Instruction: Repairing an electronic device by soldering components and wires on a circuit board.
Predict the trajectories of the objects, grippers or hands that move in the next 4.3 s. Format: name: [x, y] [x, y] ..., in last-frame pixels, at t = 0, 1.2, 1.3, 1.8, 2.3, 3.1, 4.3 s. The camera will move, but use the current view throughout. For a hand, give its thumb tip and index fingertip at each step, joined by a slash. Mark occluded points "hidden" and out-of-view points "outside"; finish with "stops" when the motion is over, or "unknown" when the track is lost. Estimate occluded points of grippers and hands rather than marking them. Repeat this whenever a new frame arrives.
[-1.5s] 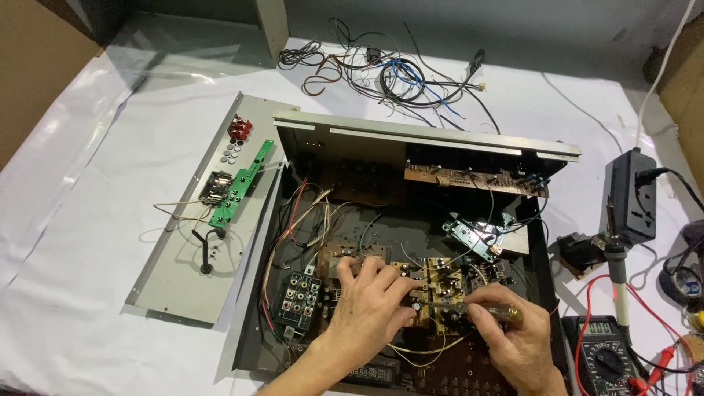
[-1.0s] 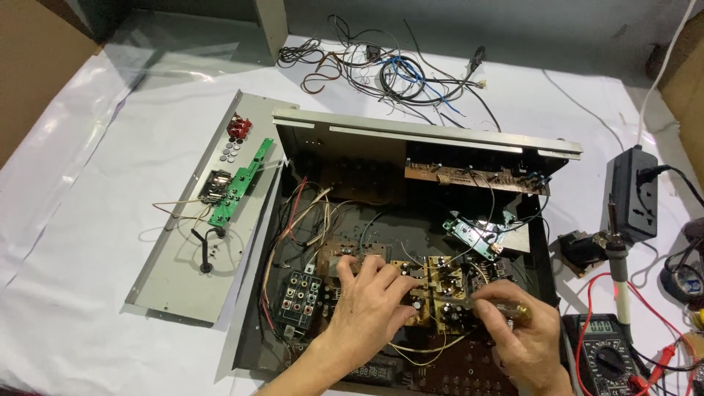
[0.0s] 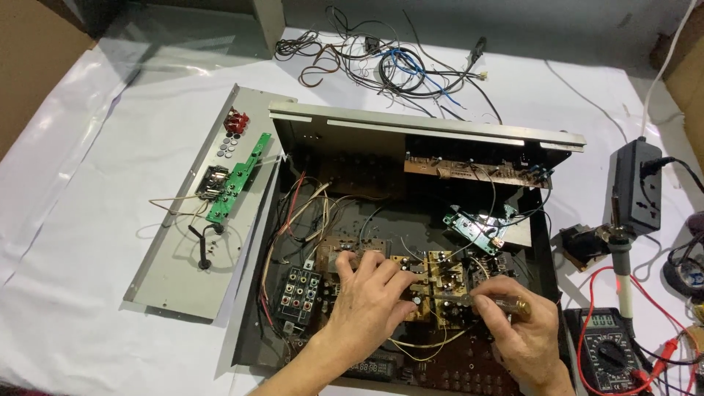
slim metal blade tool with brass end: [477, 301] [466, 326] [478, 318] [471, 307] [475, 295] stops
right hand: [480, 298]/[472, 295] [456, 324]/[453, 332] [466, 320]/[458, 326] [474, 306]/[465, 308] [477, 291]/[466, 295] [482, 289]/[472, 291] [483, 290]/[471, 293]

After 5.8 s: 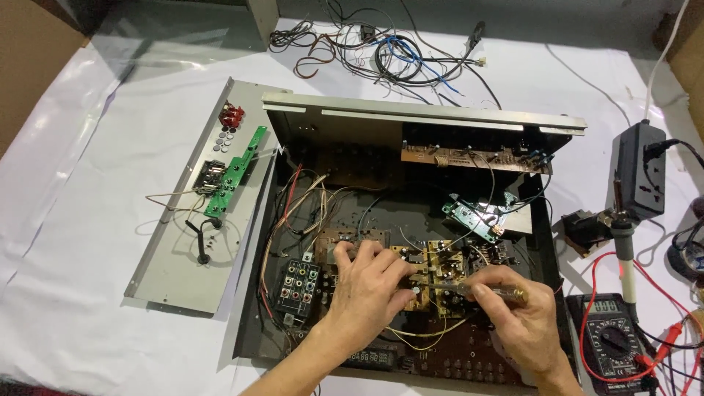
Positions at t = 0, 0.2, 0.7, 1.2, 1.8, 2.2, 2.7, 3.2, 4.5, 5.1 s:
slim metal blade tool with brass end: [475, 288] [477, 290] [461, 309] [472, 304] [466, 307] [466, 306] [465, 305] [469, 306] [482, 305] [485, 290]
right hand: [478, 285]/[465, 285] [480, 287]/[469, 284] [458, 311]/[452, 314] [470, 305]/[461, 304] [461, 307]/[455, 307] [459, 306]/[453, 305] [461, 306]/[455, 305] [464, 305]/[458, 306] [475, 304]/[464, 306] [482, 285]/[471, 286]

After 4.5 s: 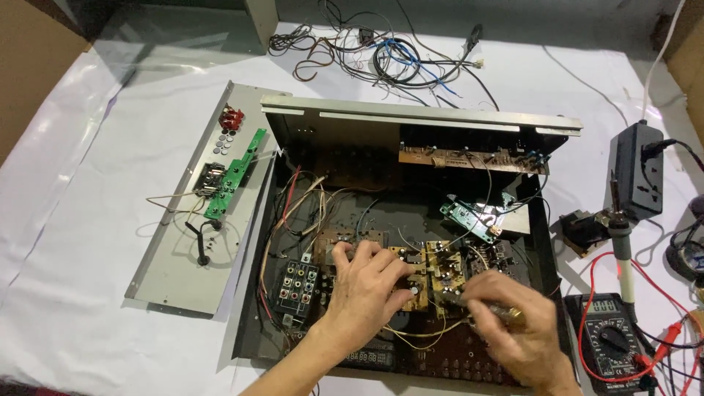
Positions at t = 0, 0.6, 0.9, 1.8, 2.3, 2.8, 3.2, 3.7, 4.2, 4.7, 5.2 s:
slim metal blade tool with brass end: [480, 305] [483, 290] [473, 287] [471, 291] [470, 291] [472, 291] [473, 290] [471, 292] [475, 284] [484, 294] [473, 291]
right hand: [472, 304]/[461, 305] [480, 285]/[469, 286] [475, 287]/[467, 287] [473, 289]/[467, 292] [471, 291]/[462, 291] [475, 288]/[467, 289] [475, 288]/[468, 290] [471, 294]/[462, 292] [476, 280]/[466, 280] [482, 292]/[473, 289] [473, 292]/[464, 291]

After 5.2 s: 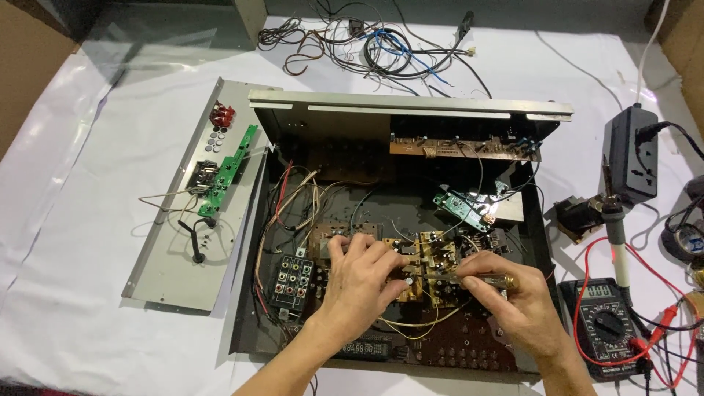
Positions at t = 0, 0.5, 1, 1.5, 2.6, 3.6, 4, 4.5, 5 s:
slim metal blade tool with brass end: [466, 278] [510, 275] [484, 304] [480, 307] [435, 257] [428, 252] [427, 244] stops
thin pale yellow wire: [415, 339] [411, 336] [421, 316] [398, 283] [413, 332] stops
left hand: [407, 286]/[402, 264] [415, 313]/[398, 290] [407, 331]/[398, 331] [383, 289]/[377, 292] [387, 272]/[379, 262] [384, 266]/[388, 259] [382, 269]/[383, 262] [379, 268]/[377, 267] [384, 275]/[381, 268]
right hand: [467, 279]/[458, 278] [515, 275]/[506, 268] [488, 302]/[475, 296] [482, 307]/[473, 298] [434, 256]/[428, 250] [422, 254]/[417, 249] [421, 245]/[419, 244] [416, 243]/[414, 241] [412, 250]/[412, 245]

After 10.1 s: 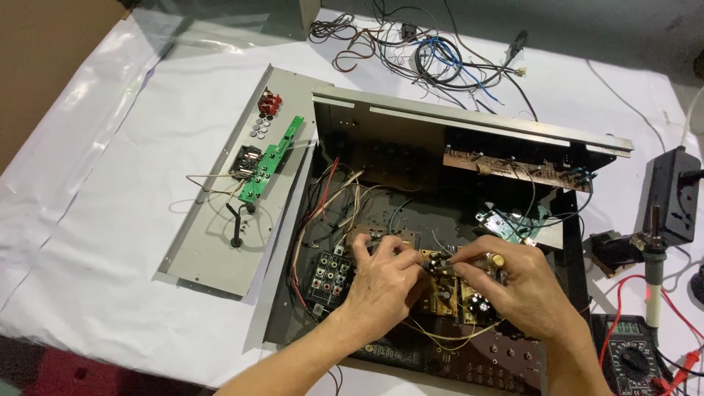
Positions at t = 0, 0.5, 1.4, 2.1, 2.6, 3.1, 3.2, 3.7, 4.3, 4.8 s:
left hand: [423, 278]/[416, 276] [413, 278]/[416, 277] [415, 278]/[416, 279] [423, 278]/[418, 279] [415, 278]/[418, 274] [409, 276]/[418, 278] [415, 279]/[417, 281] [419, 279]/[425, 272] [431, 280]/[428, 274] [424, 280]/[426, 274]
right hand: [459, 267]/[452, 264] [456, 270]/[454, 264] [450, 269]/[450, 267] [449, 270]/[444, 267] [455, 262]/[453, 259] [463, 268]/[456, 261] [466, 265]/[460, 260] [456, 267]/[452, 263] [443, 273]/[442, 271] [448, 269]/[445, 264]

